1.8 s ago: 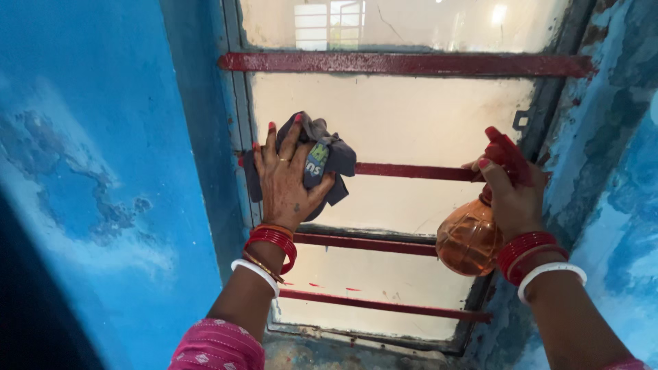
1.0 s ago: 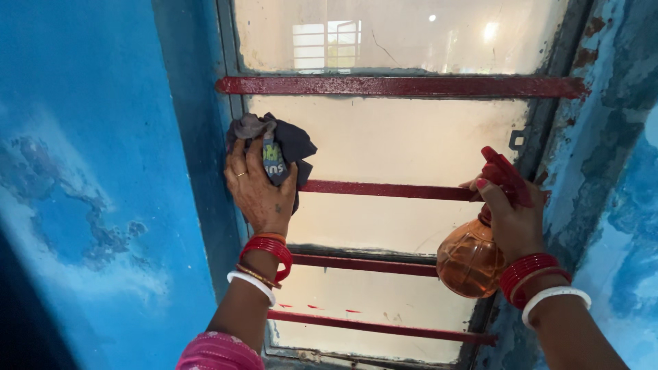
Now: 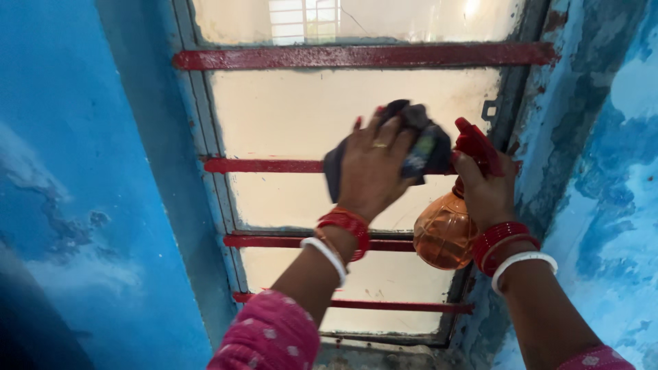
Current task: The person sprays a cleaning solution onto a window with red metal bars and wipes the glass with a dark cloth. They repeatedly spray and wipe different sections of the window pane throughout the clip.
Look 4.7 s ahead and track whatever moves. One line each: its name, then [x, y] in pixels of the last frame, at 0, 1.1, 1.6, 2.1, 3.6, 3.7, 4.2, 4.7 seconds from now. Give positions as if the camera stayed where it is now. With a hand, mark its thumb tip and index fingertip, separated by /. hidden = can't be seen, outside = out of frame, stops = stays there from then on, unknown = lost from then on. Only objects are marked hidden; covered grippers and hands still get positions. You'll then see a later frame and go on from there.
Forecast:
dark cleaning cloth: [399, 144] [338, 145] [407, 140] [348, 144] [264, 141] [266, 140] [379, 127] [372, 131]
orange spray bottle with red trigger: [454, 205] [456, 204] [451, 203] [450, 202] [445, 199] [444, 199] [440, 203] [438, 203]
left hand: [416, 174]/[410, 127] [365, 166]/[341, 123] [440, 173]/[429, 124] [367, 172]/[355, 129] [291, 166]/[272, 130] [300, 151]/[272, 123] [416, 158]/[403, 129] [404, 161]/[413, 122]
right hand: [456, 154]/[457, 124] [455, 154]/[457, 125] [455, 156]/[452, 123] [453, 153]/[455, 124] [447, 152]/[449, 124] [447, 153]/[447, 125] [440, 156]/[443, 124] [438, 154]/[440, 125]

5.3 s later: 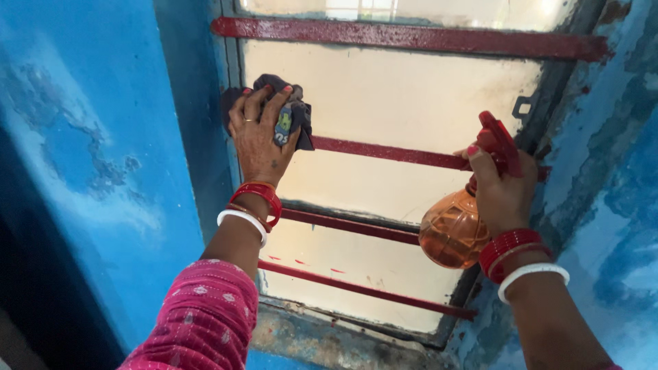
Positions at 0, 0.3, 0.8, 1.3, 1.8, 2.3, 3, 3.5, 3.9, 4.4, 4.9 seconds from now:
dark cleaning cloth: [275, 109] [272, 106] [312, 116] [281, 28] [424, 20] [476, 26] [349, 29] [430, 33] [308, 32] [254, 31] [338, 26]
orange spray bottle with red trigger: [466, 201] [463, 197] [464, 200] [463, 199] [468, 194] [483, 172] [514, 107] [507, 103] stops
left hand: [297, 132]/[287, 92] [296, 129]/[285, 88] [344, 136]/[333, 101] [314, 30]/outside [473, 43]/outside [512, 43]/outside [389, 28]/outside [467, 47]/outside [344, 40]/outside [276, 22]/outside [379, 35]/outside
right hand: [475, 150]/[477, 124] [472, 145]/[468, 143] [470, 146]/[468, 140] [469, 146]/[465, 143] [476, 142]/[473, 134] [500, 103]/[489, 100] [525, 20]/outside [522, 17]/outside [531, 22]/outside [526, 21]/outside [531, 15]/outside

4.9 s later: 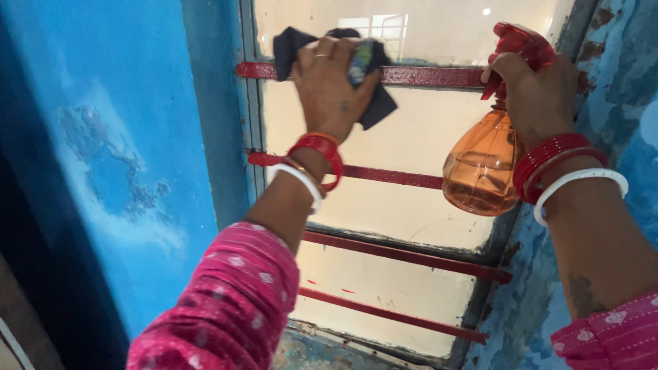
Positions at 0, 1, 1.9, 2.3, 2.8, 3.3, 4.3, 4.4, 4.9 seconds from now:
dark cleaning cloth: [343, 70] [312, 61] [273, 43] [283, 35] [318, 38] [454, 32] [281, 51] [286, 53] [311, 67]
left hand: [378, 77]/[356, 46] [338, 73]/[327, 32] [290, 35]/outside [300, 31]/outside [330, 14]/outside [476, 38]/outside [290, 44]/[275, 7] [294, 45]/[275, 11] [323, 55]/[307, 28]
right hand: [501, 60]/[495, 33] [509, 58]/[503, 29] [494, 55]/[490, 29] [496, 52]/[488, 31] [496, 50]/[491, 24] [500, 46]/[490, 48] [506, 57]/[501, 28] [504, 57]/[499, 30] [500, 57]/[490, 55]

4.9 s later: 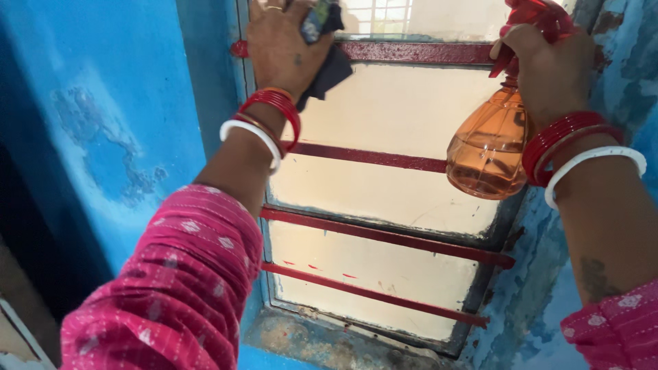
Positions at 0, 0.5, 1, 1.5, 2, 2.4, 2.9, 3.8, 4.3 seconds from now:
dark cleaning cloth: [315, 47] [454, 47] [380, 49] [272, 50] [317, 56] [415, 62] [402, 65] [345, 64] [290, 66]
orange spray bottle with red trigger: [499, 110] [496, 114] [499, 116] [497, 115] [497, 108] [494, 108] [501, 111] [515, 114] [509, 119]
left hand: [327, 35]/[311, 4] [478, 62]/[478, 10] [392, 74]/[399, 19] [284, 50]/[272, 12] [343, 59]/[328, 23] [439, 49]/[415, 22] [407, 24]/outside [367, 62]/[366, 20] [306, 48]/[289, 17]
right hand: [517, 36]/[506, 35] [512, 34]/[508, 4] [514, 38]/[511, 7] [513, 38]/[507, 10] [515, 37]/[510, 10] [511, 37]/[509, 8] [517, 36]/[514, 4] [534, 38]/[528, 19] [530, 42]/[525, 14]

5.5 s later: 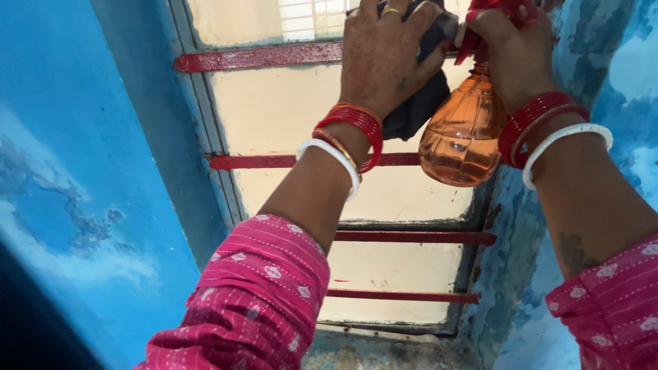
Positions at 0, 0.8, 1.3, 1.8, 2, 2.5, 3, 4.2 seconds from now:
dark cleaning cloth: [413, 68] [234, 69] [268, 71] [396, 58] [420, 54] [393, 61] [278, 66] [374, 112]
left hand: [438, 48]/[430, 10] [253, 58]/[233, 21] [283, 52]/[261, 20] [424, 47]/[411, 3] [454, 43]/outside [415, 53]/[408, 11] [294, 61]/[281, 19] [401, 143]/[402, 105]
right hand: [480, 17]/[472, 18] [484, 24]/[470, 27] [486, 23]/outside [485, 11]/outside [484, 13]/outside [487, 14]/[478, 2] [491, 20]/outside [471, 15]/outside

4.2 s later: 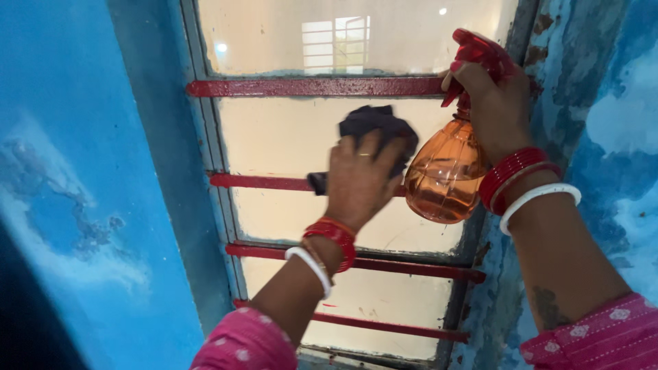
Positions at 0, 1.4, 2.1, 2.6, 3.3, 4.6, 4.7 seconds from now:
dark cleaning cloth: [372, 144] [368, 156] [401, 167] [391, 176] [239, 165] [282, 168] [246, 164]
orange spray bottle with red trigger: [454, 140] [466, 143] [476, 223] [461, 233] [438, 238] stops
left hand: [396, 174]/[399, 140] [391, 200]/[382, 152] [422, 210]/[419, 165] [412, 210]/[410, 173] [261, 187]/[246, 161] [297, 198]/[288, 158] [261, 186]/[247, 154]
right hand: [461, 66]/[457, 35] [453, 73]/[443, 76] [468, 166]/[464, 138] [456, 182]/[454, 153] [429, 188]/[424, 162] stops

